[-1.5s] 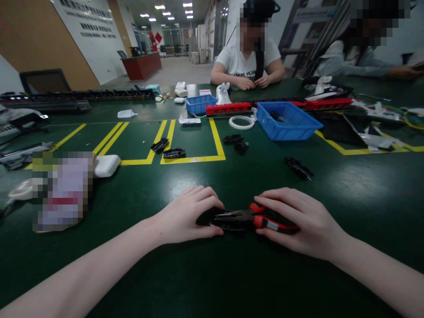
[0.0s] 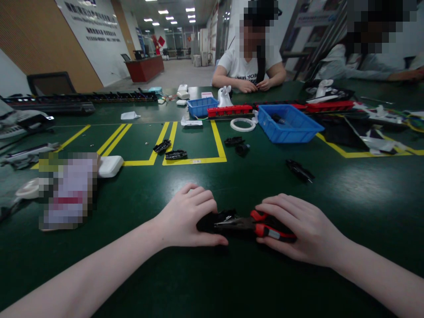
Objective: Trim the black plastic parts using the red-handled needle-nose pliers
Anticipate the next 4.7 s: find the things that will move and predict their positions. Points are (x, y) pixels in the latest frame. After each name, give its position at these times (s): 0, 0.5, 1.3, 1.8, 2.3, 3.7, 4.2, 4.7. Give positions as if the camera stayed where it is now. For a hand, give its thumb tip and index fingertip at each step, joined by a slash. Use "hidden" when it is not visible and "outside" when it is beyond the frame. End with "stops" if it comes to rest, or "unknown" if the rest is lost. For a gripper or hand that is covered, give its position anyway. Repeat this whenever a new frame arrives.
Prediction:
red-handled needle-nose pliers: (255, 225) (258, 226) (258, 217) (266, 217) (263, 222) (250, 194) stops
black plastic part: (217, 222) (217, 227) (213, 221) (211, 218) (211, 216) (219, 210) stops
left hand: (227, 241)/(214, 217) (225, 249)/(234, 215) (226, 241)/(213, 216) (225, 233)/(214, 216) (224, 226)/(213, 215) (234, 218)/(219, 210) (237, 224)/(223, 213) (235, 219)/(221, 210)
right hand: (261, 234)/(256, 210) (264, 233)/(259, 209) (264, 225)/(259, 200) (270, 215)/(256, 201) (258, 231)/(262, 215) (255, 181)/(250, 188) (260, 180)/(253, 187) (254, 183)/(250, 189)

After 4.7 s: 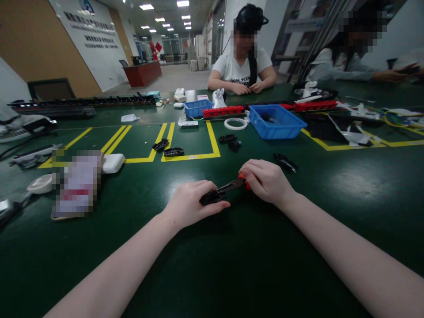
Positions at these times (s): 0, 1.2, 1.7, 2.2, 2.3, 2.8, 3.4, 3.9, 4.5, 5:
red-handled needle-nose pliers: (240, 182) (239, 182) (238, 185) (238, 188) (238, 188) (238, 191) (240, 185) stops
left hand: (226, 203)/(215, 197) (225, 202)/(213, 199) (225, 203)/(215, 197) (229, 210)/(215, 201) (230, 210)/(215, 201) (230, 216)/(214, 204) (222, 204)/(219, 190) stops
right hand: (242, 171)/(240, 178) (243, 170)/(240, 177) (237, 174)/(240, 182) (229, 195)/(241, 185) (232, 192)/(241, 186) (234, 194)/(242, 191) (237, 189)/(246, 186) stops

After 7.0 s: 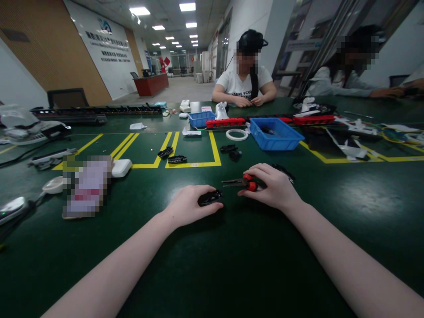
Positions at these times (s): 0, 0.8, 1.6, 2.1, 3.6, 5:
red-handled needle-nose pliers: (246, 183) (240, 188) (239, 189) (240, 189) (243, 185) (249, 195)
black plastic part: (209, 198) (210, 202) (210, 201) (211, 202) (218, 201) (211, 197)
left hand: (221, 204)/(219, 195) (222, 208)/(216, 205) (222, 205)/(213, 208) (223, 207)/(213, 203) (222, 236)/(235, 223) (218, 204)/(215, 195)
right hand: (239, 191)/(244, 177) (244, 179)/(240, 185) (242, 178)/(240, 186) (244, 177)/(240, 185) (243, 195)/(240, 173) (255, 200)/(250, 182)

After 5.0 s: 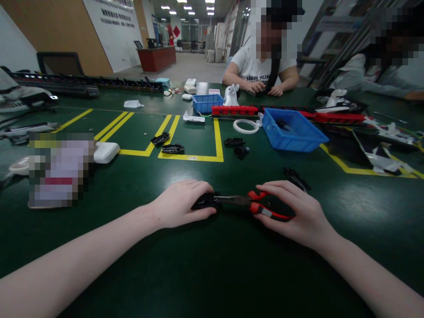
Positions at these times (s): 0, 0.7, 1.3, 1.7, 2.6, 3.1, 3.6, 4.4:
red-handled needle-nose pliers: (252, 203) (250, 205) (248, 208) stops
black plastic part: (205, 202) (206, 202) (203, 210) stops
left hand: (214, 210)/(211, 198) (213, 209)/(213, 197) (216, 224)/(211, 205) (216, 226)/(212, 207) (216, 227)/(213, 206) (216, 227)/(212, 208) (215, 226)/(213, 203) (216, 225)/(213, 204)
right hand: (259, 210)/(256, 188) (254, 216)/(254, 193) (257, 218)/(252, 200) (256, 217)/(250, 200) (255, 223)/(252, 204) (256, 222)/(252, 202) stops

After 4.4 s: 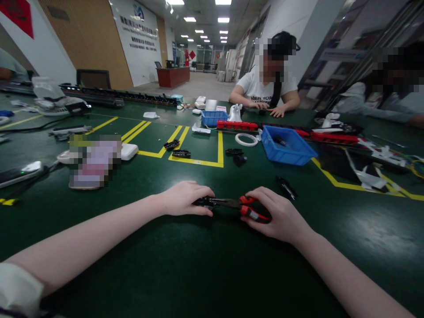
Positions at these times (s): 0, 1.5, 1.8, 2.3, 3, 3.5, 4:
black plastic part: (204, 202) (212, 214) (211, 215) (210, 216) (210, 216) (210, 215) (212, 219)
left hand: (212, 216)/(212, 200) (220, 231)/(217, 211) (221, 230)/(219, 211) (220, 232)/(219, 213) stops
right hand: (246, 215)/(246, 198) (252, 208)/(242, 200) (251, 203)/(243, 201) (234, 215)/(244, 207) (240, 202)/(243, 206) (238, 203)/(244, 209) (235, 206)/(245, 212)

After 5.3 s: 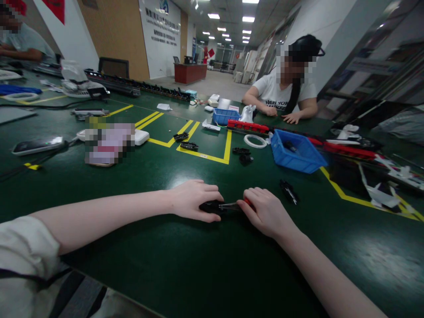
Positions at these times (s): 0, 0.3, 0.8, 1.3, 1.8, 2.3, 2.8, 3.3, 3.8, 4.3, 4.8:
red-handled needle-nose pliers: (238, 205) (237, 204) (237, 204) (239, 205) (237, 208) (237, 208) (245, 208) (247, 209) (245, 207) stops
right hand: (237, 199)/(246, 208) (236, 198)/(246, 208) (236, 198)/(247, 208) (239, 197)/(247, 208) (238, 198)/(245, 209) (237, 200)/(245, 209) (235, 215)/(238, 197) (243, 212)/(246, 201) (240, 209)/(247, 201) (245, 207)/(247, 203) (247, 205)/(248, 201)

